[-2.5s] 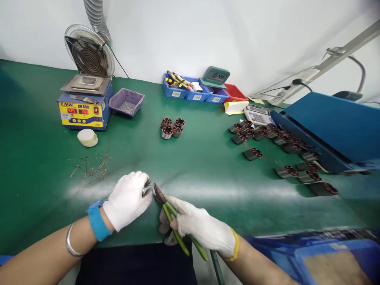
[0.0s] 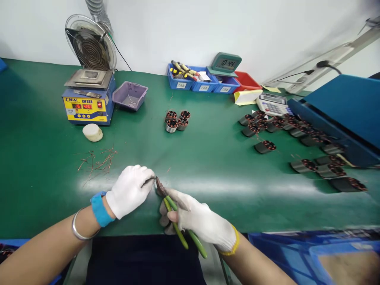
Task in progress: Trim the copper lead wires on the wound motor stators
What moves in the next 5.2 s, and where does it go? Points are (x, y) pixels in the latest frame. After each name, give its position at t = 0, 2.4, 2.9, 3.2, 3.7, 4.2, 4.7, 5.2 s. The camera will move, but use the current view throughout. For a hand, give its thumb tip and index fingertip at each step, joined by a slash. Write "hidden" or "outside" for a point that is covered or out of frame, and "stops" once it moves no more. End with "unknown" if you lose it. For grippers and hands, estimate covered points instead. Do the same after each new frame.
green-handled wire cutters: (173, 211) hidden hidden hidden (228, 178) (226, 174) (229, 176) (223, 175)
copper-wound motor stator: (148, 181) hidden hidden hidden (275, 166) stops

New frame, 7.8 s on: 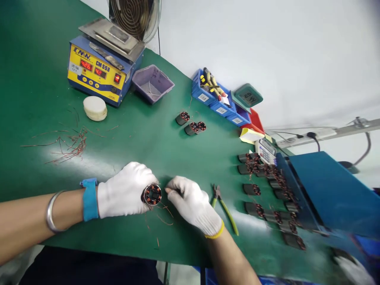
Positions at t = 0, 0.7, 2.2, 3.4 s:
left hand: (154, 197)/(149, 193) (152, 198)/(145, 191) (150, 192)/(144, 184) (152, 204)/(165, 172)
right hand: (169, 192)/(169, 197) (165, 218)/(164, 202) (160, 226)/(159, 208) (168, 222)/(168, 205)

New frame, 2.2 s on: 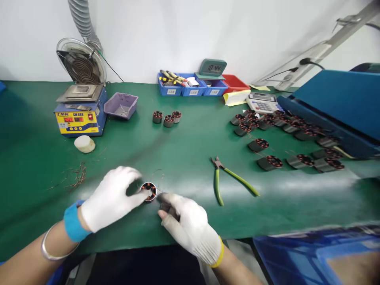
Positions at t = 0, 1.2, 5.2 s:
left hand: (138, 186)/(133, 183) (151, 197)/(151, 168) (138, 201)/(138, 195)
right hand: (162, 213)/(159, 199) (168, 207)/(163, 193) unknown

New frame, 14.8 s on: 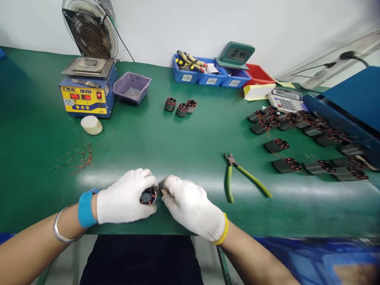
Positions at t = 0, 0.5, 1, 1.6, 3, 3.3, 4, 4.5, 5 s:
copper-wound motor stator: (149, 196) (157, 197) (158, 197) (147, 200) (150, 218) (152, 205) (150, 212) (144, 197) (144, 178)
left hand: (149, 203)/(153, 196) (151, 199)/(154, 200) (155, 199)/(156, 202) (148, 205)/(157, 183) unknown
right hand: (167, 192)/(165, 191) (163, 199)/(168, 201) (167, 201)/(166, 202) (163, 219)/(168, 214) (160, 222)/(172, 232) (164, 213)/(170, 221) (165, 219)/(168, 213) (207, 188)/(204, 184) unknown

